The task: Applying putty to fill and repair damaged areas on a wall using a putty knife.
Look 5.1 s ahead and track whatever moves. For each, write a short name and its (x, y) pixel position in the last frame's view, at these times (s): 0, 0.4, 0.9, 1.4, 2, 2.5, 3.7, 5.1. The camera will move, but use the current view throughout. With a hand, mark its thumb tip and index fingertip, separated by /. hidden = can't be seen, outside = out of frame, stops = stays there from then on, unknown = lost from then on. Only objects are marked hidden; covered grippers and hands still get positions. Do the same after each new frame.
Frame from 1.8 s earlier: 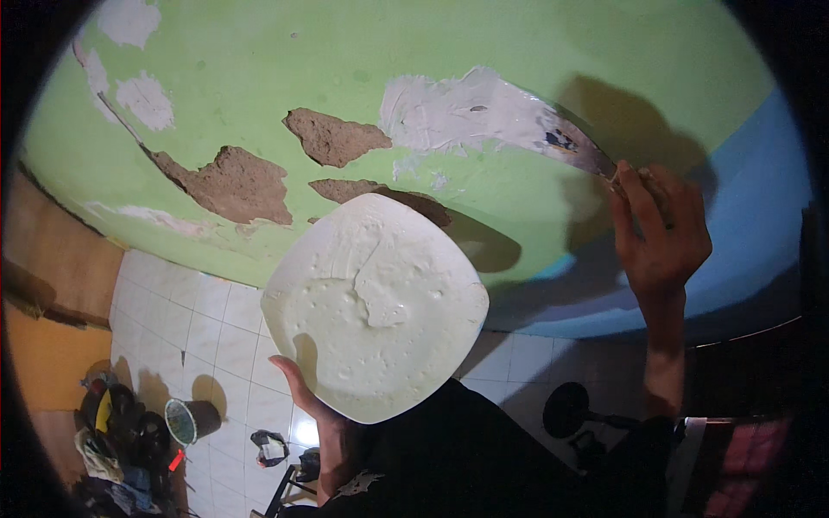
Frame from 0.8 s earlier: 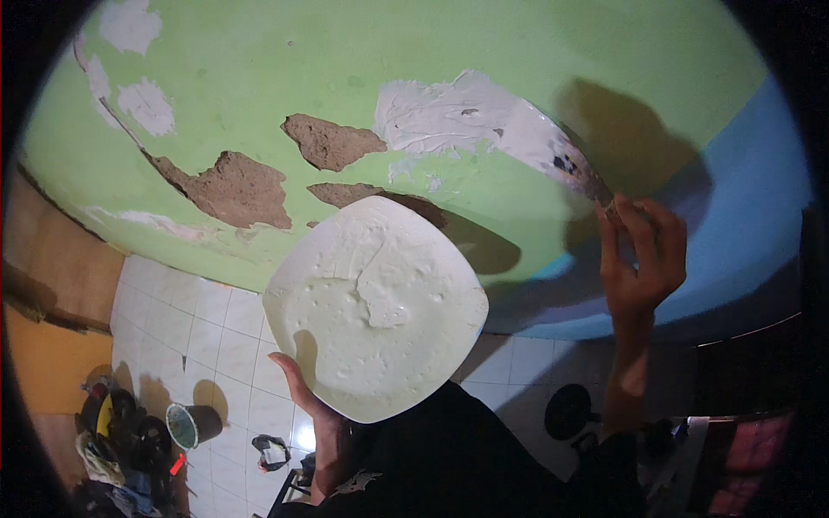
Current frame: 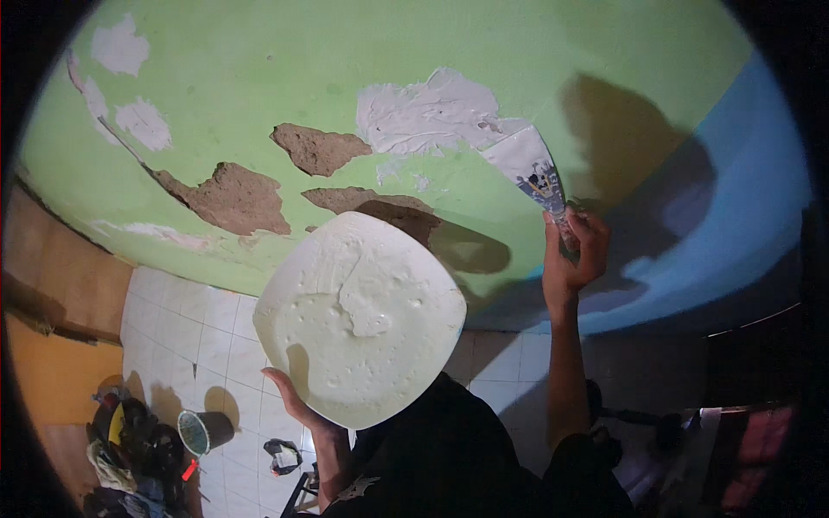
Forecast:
white square plate of putty: (359, 320) (358, 319) (357, 321) (357, 318) (361, 317) hidden (340, 327) (349, 328)
metal putty knife: (541, 186) (516, 154) (527, 165) (516, 183) (561, 184) (474, 128) (480, 131) (491, 160)
right hand: (547, 220)/(567, 209) (525, 189)/(545, 176) (536, 198)/(555, 187) (532, 214)/(552, 207) (581, 219)/(599, 207) (536, 148)/(535, 134) (558, 151)/(546, 128) (535, 196)/(544, 184)

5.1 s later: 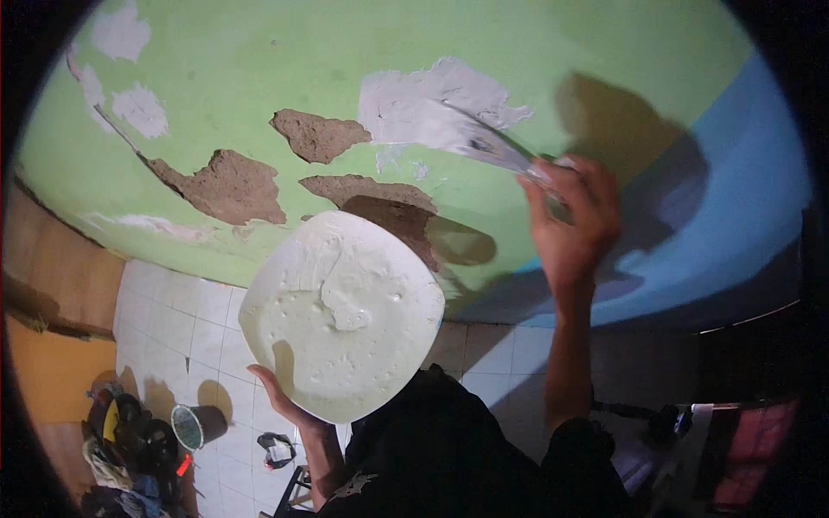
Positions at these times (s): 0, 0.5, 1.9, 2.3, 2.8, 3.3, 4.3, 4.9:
white square plate of putty: (342, 316) (344, 311) (337, 315) (347, 315) (361, 316) (348, 316) (324, 316) (324, 322)
metal putty knife: (490, 146) (449, 150) (518, 155) (518, 109) (507, 126) (527, 70) (490, 238) (486, 230)
right hand: (533, 184)/(543, 171) (504, 181)/(503, 172) (573, 179)/(582, 159) (579, 110)/(583, 84) (581, 121)/(566, 86) (612, 64)/(601, 26) (478, 276)/(498, 266) (481, 264)/(499, 254)

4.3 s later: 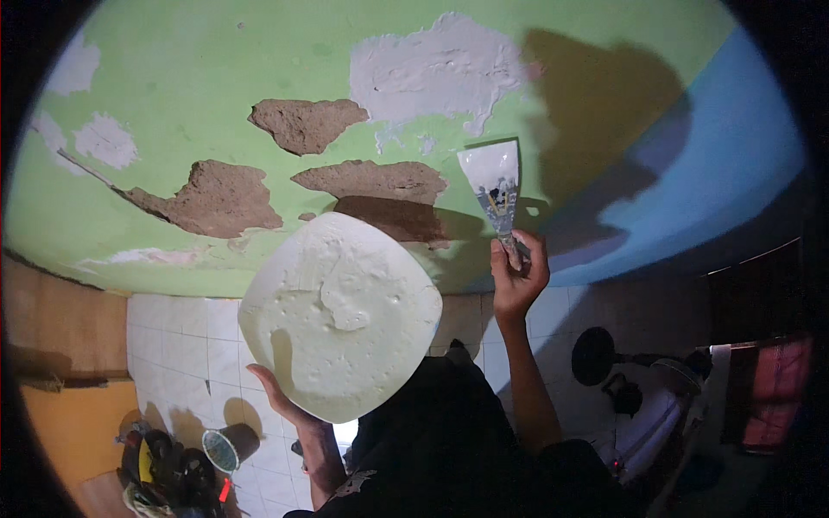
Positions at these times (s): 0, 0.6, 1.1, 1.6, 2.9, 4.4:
metal putty knife: (499, 205) (493, 197) (501, 195) (500, 187) (496, 159) (504, 137)
left hand: (250, 367)/(277, 328) (264, 393)/(285, 346) (267, 402)/(281, 356) (266, 404)/(279, 355) unknown
right hand: (493, 246)/(511, 233) (494, 233)/(511, 220) (501, 228)/(520, 215) (498, 221)/(521, 203) (498, 200)/(522, 183) (538, 179)/(488, 183)

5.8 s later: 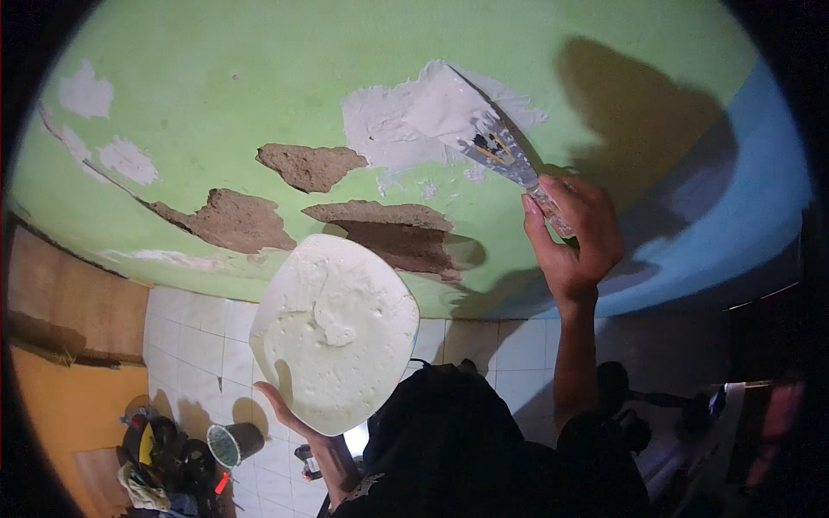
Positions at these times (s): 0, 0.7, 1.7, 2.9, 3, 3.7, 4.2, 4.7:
white square plate of putty: (334, 334) (329, 334) (297, 346) (304, 344) (307, 345) (312, 345) (317, 344) (319, 346)
metal putty knife: (496, 146) (456, 144) (444, 155) (428, 141) (455, 149) (492, 154) (503, 138) (498, 129)
left hand: (256, 385)/(283, 345) (256, 382)/(281, 345) (229, 389)/(252, 355) (235, 392)/(258, 357) (237, 392)/(260, 357) (240, 394)/(263, 357) (245, 397)/(269, 359) (248, 400)/(270, 360)
right hand: (531, 203)/(545, 184) (488, 197)/(491, 177) (463, 196)/(455, 185) (481, 177)/(461, 166) (498, 184)/(482, 174) (532, 191)/(518, 180) (554, 179)/(534, 163) (562, 170)/(542, 153)

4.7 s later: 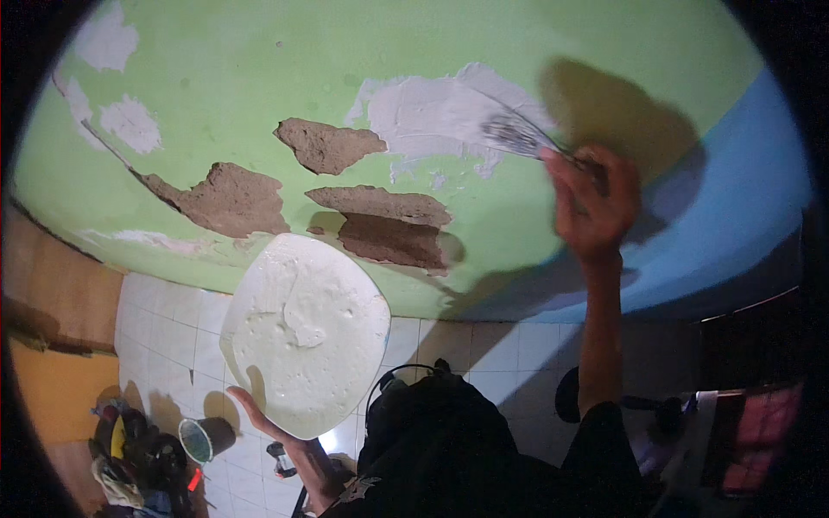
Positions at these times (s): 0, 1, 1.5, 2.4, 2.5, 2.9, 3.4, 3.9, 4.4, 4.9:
white square plate of putty: (306, 335) (316, 329) (310, 329) (303, 336) (302, 339) (301, 339) (285, 335) (277, 333) (275, 337) (284, 335)
metal putty knife: (512, 132) (462, 134) (453, 157) (429, 225) (442, 226) (416, 213) (383, 191) (407, 156) (398, 153) (419, 141)
left hand: (230, 391)/(253, 349) (237, 389)/(259, 345) (236, 390)/(254, 352) (239, 403)/(250, 364) (238, 403)/(250, 366) (237, 396)/(252, 362) (218, 381)/(241, 348) (208, 373)/(231, 342) (206, 376)/(230, 345) (214, 375)/(238, 345)
right hand: (563, 175)/(550, 157) (521, 165)/(502, 151) (524, 183)/(498, 168) (472, 242)/(473, 220) (472, 233)/(475, 214) (455, 244)/(459, 221) (415, 218)/(414, 217) (453, 177)/(473, 167) (448, 161)/(453, 138) (459, 161)/(474, 128)

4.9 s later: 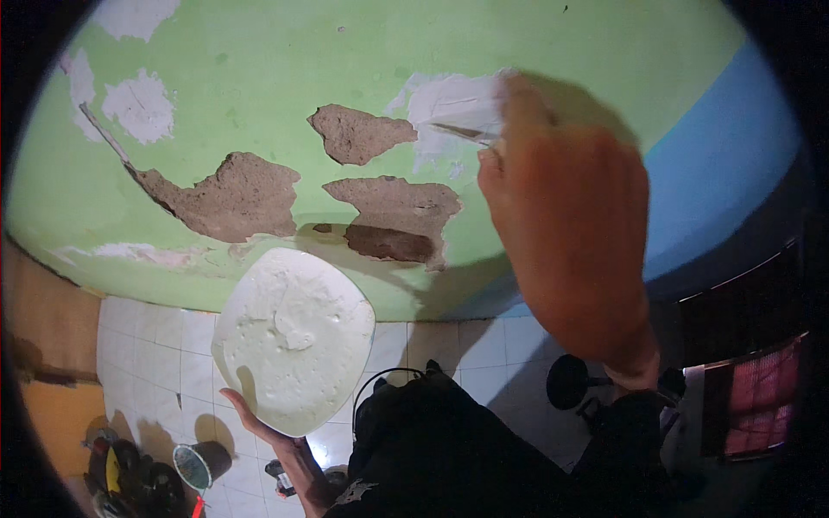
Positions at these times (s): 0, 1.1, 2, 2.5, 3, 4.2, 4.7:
white square plate of putty: (293, 341) (304, 337) (309, 337) (320, 336) (325, 336) (328, 328) hidden
metal putty knife: (471, 133) (460, 128) (494, 129) (531, 127) (548, 137) (523, 150) (539, 148)
left hand: (223, 390)/(243, 357) (235, 393)/(252, 354) (235, 390)/(256, 351) (245, 388)/(265, 348) (251, 389)/(270, 348) (252, 376)/(273, 340) unknown
right hand: (506, 152)/(521, 125) (512, 127)/(540, 122) (538, 150)/(555, 153) (581, 153)/(593, 156) (598, 166)/(607, 173) (573, 179)/(584, 178) (585, 177)/(598, 176)

